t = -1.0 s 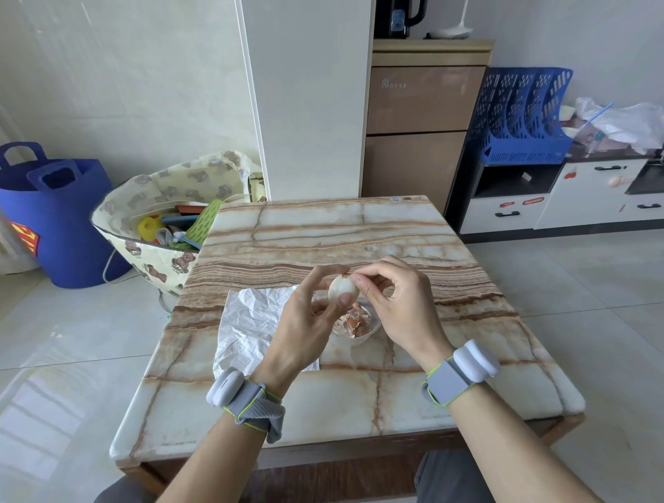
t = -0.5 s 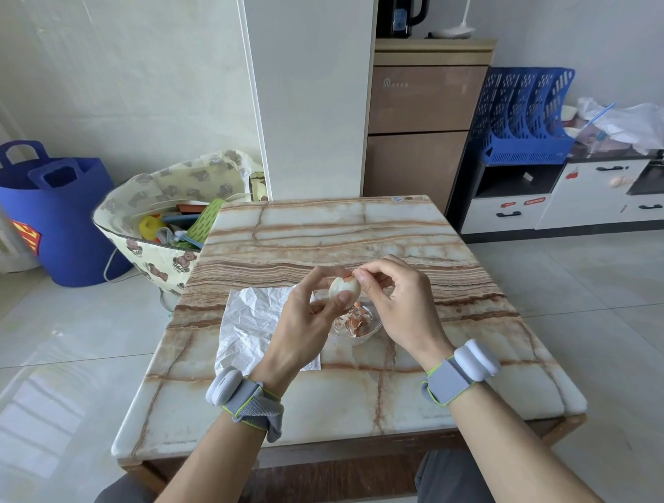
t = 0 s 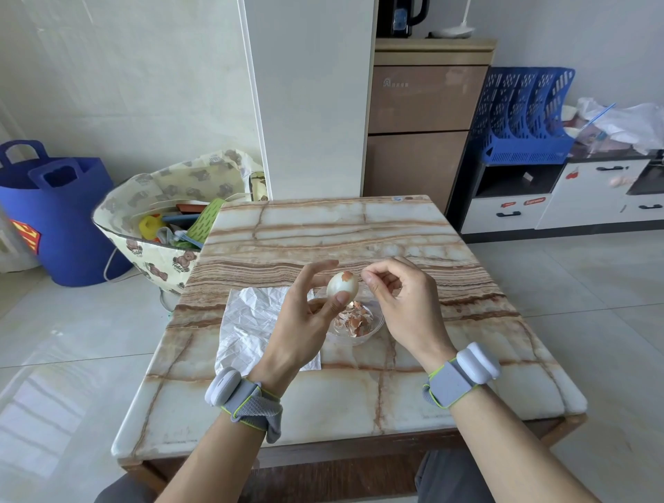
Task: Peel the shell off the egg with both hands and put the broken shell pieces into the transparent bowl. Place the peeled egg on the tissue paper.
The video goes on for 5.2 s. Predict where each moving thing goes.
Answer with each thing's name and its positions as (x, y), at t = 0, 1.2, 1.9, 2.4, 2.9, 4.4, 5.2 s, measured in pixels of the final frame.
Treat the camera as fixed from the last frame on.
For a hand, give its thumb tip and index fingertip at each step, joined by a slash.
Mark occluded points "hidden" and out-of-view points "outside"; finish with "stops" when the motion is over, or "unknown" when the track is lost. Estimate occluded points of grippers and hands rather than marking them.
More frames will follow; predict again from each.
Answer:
small brown eggshell fragment: (347, 276) (351, 278) (355, 281) (358, 284) hidden hidden hidden
left hand: (350, 291)/(340, 265) (353, 293)/(345, 274) (349, 297)/(340, 276) (346, 299)/(337, 275) (341, 297)/(332, 275) (334, 307)/(329, 272) (322, 276)/(328, 282)
right hand: (367, 276)/(365, 279) (368, 272)/(362, 274) (366, 274)/(363, 277) (367, 287)/(360, 284) (358, 281)/(376, 299) (338, 303)/(343, 280) (339, 305)/(354, 279)

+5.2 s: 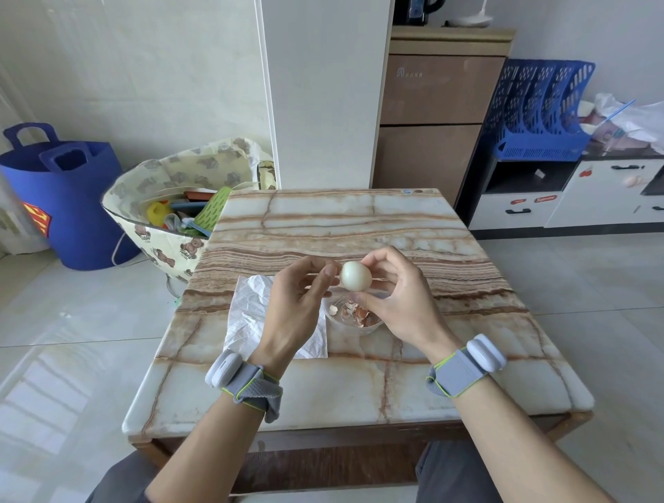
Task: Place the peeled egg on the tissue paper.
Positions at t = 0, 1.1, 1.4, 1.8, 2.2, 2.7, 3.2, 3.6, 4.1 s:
white boiled egg: (355, 276) (351, 271) (321, 272) (284, 282) (275, 297) stops
left hand: (332, 265)/(338, 271) (322, 255)/(326, 255) (299, 263)/(298, 256) (272, 283)/(269, 271) (264, 305)/(264, 292) (261, 308)/(260, 298) (263, 307)/(262, 297) (263, 304)/(264, 293) (264, 300)/(267, 292)
right hand: (347, 295)/(364, 269) (347, 290)/(358, 266) (321, 289)/(326, 263) (285, 300)/(287, 271) (279, 312)/(281, 289) (277, 314)/(276, 298) (275, 312)/(277, 296) (283, 302)/(281, 293) (280, 295)/(283, 297)

